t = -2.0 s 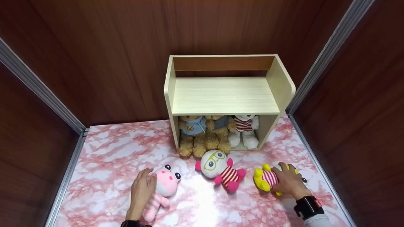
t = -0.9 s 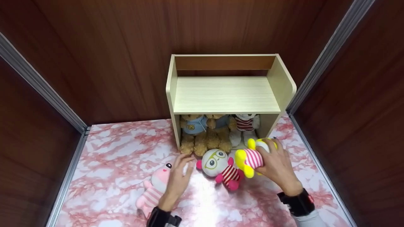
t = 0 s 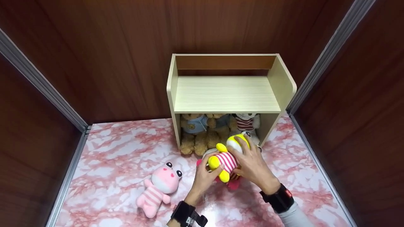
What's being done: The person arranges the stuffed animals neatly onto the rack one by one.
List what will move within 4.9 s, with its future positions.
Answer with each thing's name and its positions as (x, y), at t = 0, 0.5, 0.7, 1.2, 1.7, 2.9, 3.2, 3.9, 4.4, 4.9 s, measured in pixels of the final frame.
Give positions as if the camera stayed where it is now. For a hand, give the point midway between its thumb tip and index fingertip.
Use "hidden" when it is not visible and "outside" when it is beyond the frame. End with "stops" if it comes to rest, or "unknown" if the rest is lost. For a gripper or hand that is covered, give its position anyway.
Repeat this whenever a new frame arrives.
yellow frog plush toy: (232, 156) (220, 147) (222, 146) (223, 146) (225, 145) (260, 93) (260, 82) (256, 70) (257, 67) (258, 66)
left hand: (224, 157) (212, 155) (213, 155) (216, 157) (218, 157) (195, 160) (192, 162) (192, 163) stops
right hand: (233, 157) (246, 150) (246, 150) (231, 151) (228, 151) (266, 95) (266, 83) (264, 73) (267, 69) (272, 73)

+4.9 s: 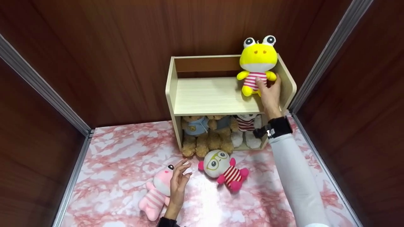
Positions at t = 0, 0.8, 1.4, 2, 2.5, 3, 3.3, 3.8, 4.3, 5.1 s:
panda plush toy with yellow glasses: (223, 170) (223, 170) (223, 170) (223, 169) (215, 174) (211, 174) (210, 171) (219, 157) (230, 131) (230, 82)
left hand: (194, 168) (198, 166) (195, 165) (202, 173) (210, 174) (206, 175) (205, 172) (203, 166) (199, 167) (196, 169)
right hand: (271, 73) (284, 107) (246, 151) (237, 163) (229, 177) (225, 180) (222, 177) (229, 166) (238, 143) (238, 99)

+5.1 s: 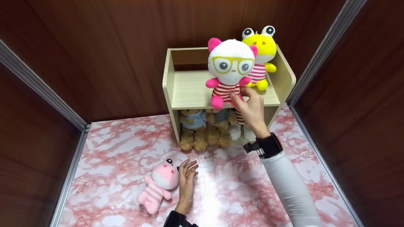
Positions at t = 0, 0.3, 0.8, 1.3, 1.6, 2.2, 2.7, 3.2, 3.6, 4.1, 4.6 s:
panda plush toy with yellow glasses: (230, 74) (228, 66) (223, 63) stops
pink frog plush toy: (160, 185) (160, 185) (160, 185) (160, 185) (160, 185) (160, 185) (160, 185) (161, 182) (161, 182) (160, 178) (177, 170)
left hand: (195, 162) (194, 163) (194, 164) (192, 164) (193, 162) (182, 152) (173, 154) (167, 163) (166, 165) (161, 160) (173, 154)
right hand: (236, 91) (236, 84) (233, 79) (231, 76) (232, 77) (240, 85) (252, 108) (251, 132) (251, 141) (249, 143) (241, 145)

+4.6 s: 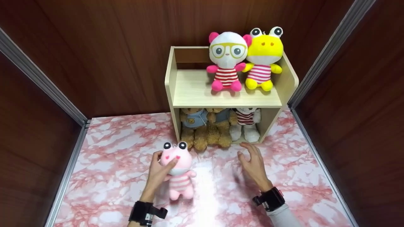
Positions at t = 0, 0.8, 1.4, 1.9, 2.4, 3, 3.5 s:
pink frog plush toy: (178, 170) (200, 162) (207, 158) (211, 147) (201, 111) (197, 70) (191, 65)
left hand: (174, 154) (194, 147) (200, 147) (207, 153) (200, 121) (192, 81) (187, 77)
right hand: (243, 146) (216, 163) (217, 163) (222, 154) (234, 151) stops

